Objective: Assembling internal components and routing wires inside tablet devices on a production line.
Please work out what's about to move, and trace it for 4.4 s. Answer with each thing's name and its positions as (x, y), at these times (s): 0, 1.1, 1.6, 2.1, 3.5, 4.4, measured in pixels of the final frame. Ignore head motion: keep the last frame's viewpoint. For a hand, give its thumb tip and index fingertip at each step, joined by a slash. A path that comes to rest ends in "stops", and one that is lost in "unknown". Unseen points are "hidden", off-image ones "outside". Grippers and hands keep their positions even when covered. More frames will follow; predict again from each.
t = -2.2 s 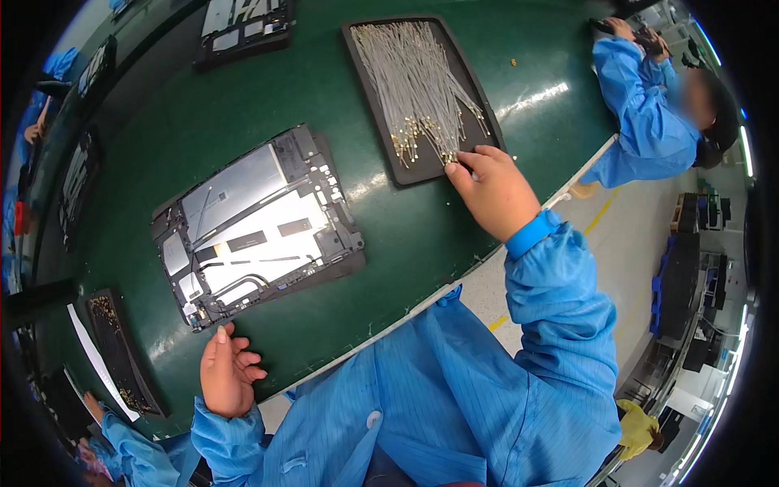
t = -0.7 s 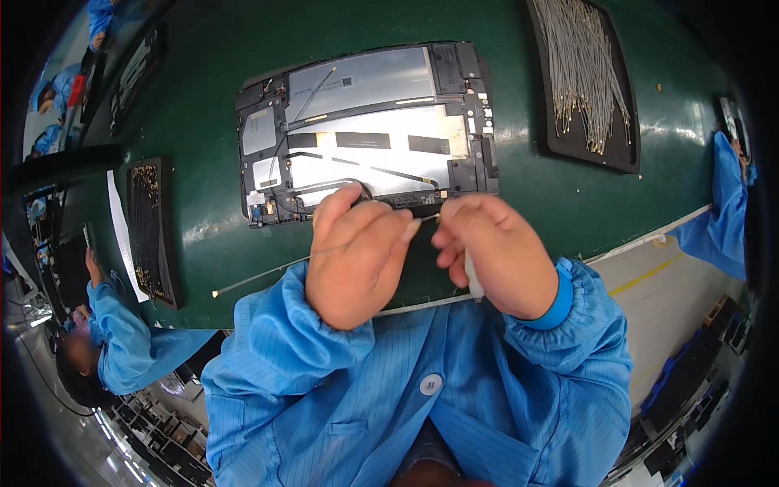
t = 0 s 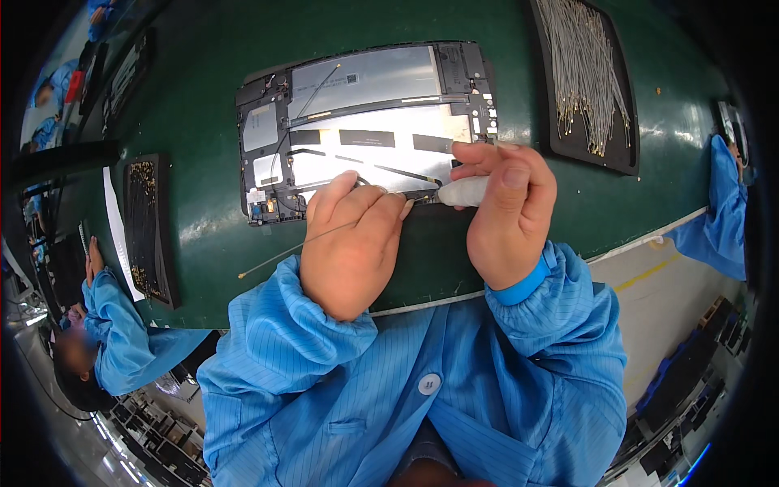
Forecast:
open tablet chassis on foam pad: (365, 131) (366, 137) (417, 141) (397, 181) (136, 78) (136, 78)
open tablet chassis on foam pad: outside outside outside outside (325, 129) (325, 129)
white wrapped pressing tool: (464, 192) (523, 243) (529, 278) hidden hidden hidden
left hand: (389, 214)/(394, 200) (251, 191)/(261, 189) (210, 48)/(233, 59) (185, 29)/(195, 27) (180, 167)/(159, 153) (196, 241)/(184, 232)
right hand: (501, 173)/(494, 145) (511, 168)/(507, 167) (519, 231)/(508, 235) (493, 264)/(484, 248) (461, 239)/(432, 203) (305, 226)/(315, 213)

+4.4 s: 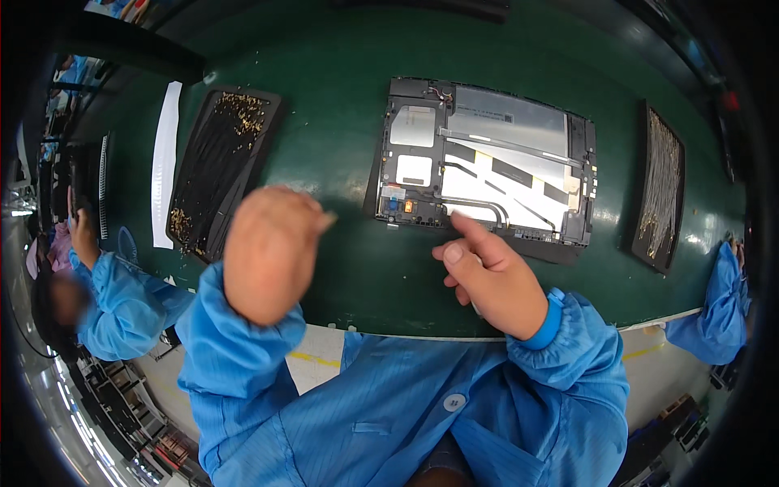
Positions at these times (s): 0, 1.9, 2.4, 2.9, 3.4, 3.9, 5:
white wrapped pressing tool: hidden (491, 220) (494, 237) (473, 213) (486, 203) (414, 179) hidden
black cable with gold connectors: hidden (346, 242) (345, 240) (392, 246) (432, 251) (426, 235) (474, 159)
left hand: (302, 220)/(302, 207) (430, 234)/(438, 220) (430, 236)/(433, 221) (344, 215)/(364, 228) (417, 250)/(421, 253) (412, 232)/(419, 239) (389, 213)/(419, 227)
right hand: (452, 250)/(441, 236) (511, 210)/(518, 179) (456, 217)/(464, 208) (487, 183)/(484, 156) (516, 164)/(490, 145) (410, 190)/(411, 174) (660, 227)/(656, 227)

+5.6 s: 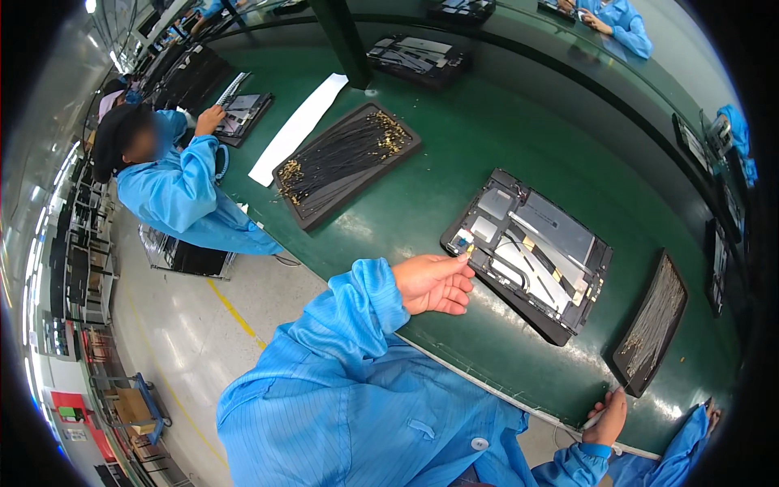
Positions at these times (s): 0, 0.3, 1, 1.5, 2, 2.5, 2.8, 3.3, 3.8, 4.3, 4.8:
open tablet chassis on foam pad: (529, 253) (529, 253) (529, 253) (529, 253) (529, 253) (529, 253) (529, 253) (536, 258) (533, 267) (562, 212) (500, 86)
white wrapped pressing tool: (593, 421) (583, 414) (573, 341) (573, 320) (571, 320) (559, 312) (572, 320) (572, 348) (567, 367) (579, 333) (567, 189)
left hand: (464, 256)/(472, 278) (501, 346)/(512, 323) (522, 308)/(528, 301) (524, 309)/(530, 301) (526, 310)/(533, 303) (519, 311)/(527, 303) (507, 249)/(510, 243) (452, 229)/(440, 218) (451, 234)/(442, 232) (461, 206)/(455, 199) (484, 225)/(481, 222)
right hand: (622, 389)/(615, 388) (603, 384)/(597, 380) (612, 316)/(595, 301) (599, 320)/(600, 298) (593, 321)/(596, 300) (553, 291)/(559, 286) (604, 293)/(595, 285) (569, 333)/(577, 328) (564, 347)/(563, 341) (593, 283)/(577, 284) (584, 154)/(586, 164)

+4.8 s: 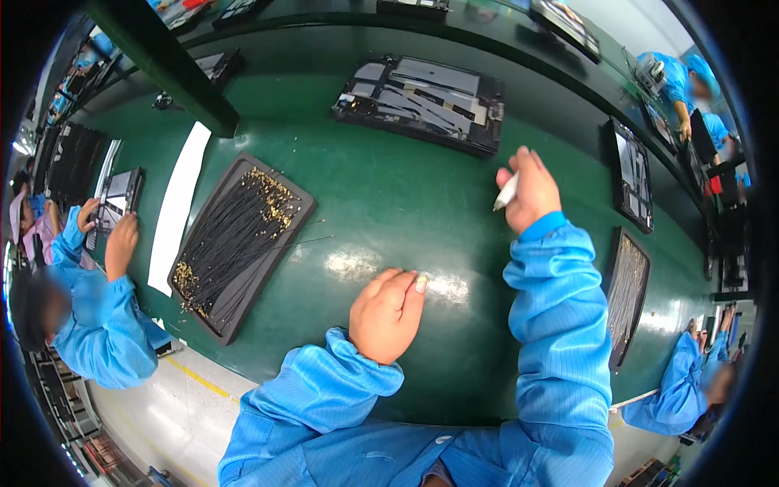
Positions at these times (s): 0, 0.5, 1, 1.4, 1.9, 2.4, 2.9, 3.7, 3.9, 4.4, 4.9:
open tablet chassis on foam pad: (632, 173) (632, 173) (632, 173) (632, 173) (632, 173) (632, 173) (587, 143) (460, 292) (460, 292) (459, 301) (487, 300)
white wrapped pressing tool: (506, 191) (492, 347) (491, 340) (494, 340) (490, 343) (506, 334) (580, 206) (425, 433) (471, 398) (558, 304) (538, 382)
black cable with gold connectors: hidden hidden hidden hidden hidden hidden (366, 263) (360, 270) (326, 303) hidden hidden
left hand: (422, 283)/(416, 276) (408, 280)/(401, 267) (306, 239)/(297, 218) (294, 224)/(288, 227) (279, 215)/(269, 213) (299, 245)/(292, 241) (350, 275)/(350, 265) (359, 285)/(355, 285) (335, 322)/(328, 316) (373, 300)/(365, 292) (422, 237)/(408, 231)
right hand: (524, 150)/(523, 153) (506, 305)/(507, 282) (502, 304)/(491, 283) (506, 302)/(491, 282) (504, 303)/(488, 285) (514, 284)/(497, 274) (606, 183)/(590, 184) (413, 390)/(384, 387) (466, 388)/(444, 373) (551, 301)/(553, 286) (560, 342)/(552, 335)

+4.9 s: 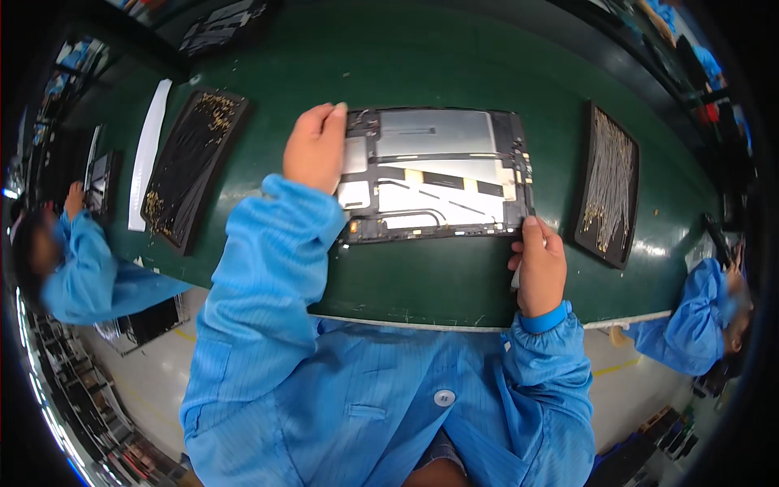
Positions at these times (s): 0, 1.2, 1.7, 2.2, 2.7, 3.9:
white wrapped pressing tool: (517, 275) hidden (467, 256) (442, 218) (435, 219) (434, 210)
black cable with gold connectors: hidden (322, 269) (309, 253) (311, 250) (310, 252) (306, 209)
left hand: (341, 110)/(335, 115) (394, 278)/(403, 260) (391, 239)/(394, 225) (391, 236)/(395, 222) (390, 239)/(396, 223) (317, 212)/(321, 214)
right hand: (532, 220)/(526, 219) (432, 269)/(424, 274) (474, 196)/(455, 195) (469, 194)/(462, 179) (452, 202)/(449, 189) (458, 171)/(443, 160)

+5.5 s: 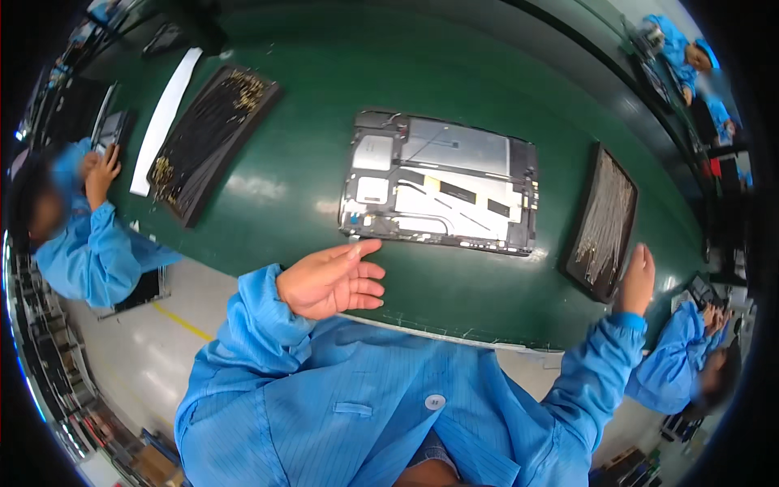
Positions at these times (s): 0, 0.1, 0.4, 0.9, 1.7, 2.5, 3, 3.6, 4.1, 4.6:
white wrapped pressing tool: hidden hidden hidden (573, 334) (496, 344) (515, 238) (509, 239) (502, 256) (514, 239) (557, 297)
gray cable with gold connectors: hidden hidden hidden (579, 301) (396, 308) (394, 241) (393, 243) (392, 245) hidden hidden
left hand: (355, 248)/(381, 244) (349, 248)/(378, 247) (325, 236)/(362, 239) (313, 229)/(354, 238) (447, 341)/(468, 316) (455, 244)/(462, 234) unknown
right hand: (632, 232)/(631, 229) (620, 268)/(622, 267) (590, 268)/(595, 267) (595, 300)/(588, 299) (478, 349)/(471, 345) (550, 224)/(536, 207) (535, 231)/(530, 215) (478, 232)/(484, 225) (557, 221)/(536, 202) (548, 283)/(554, 272)

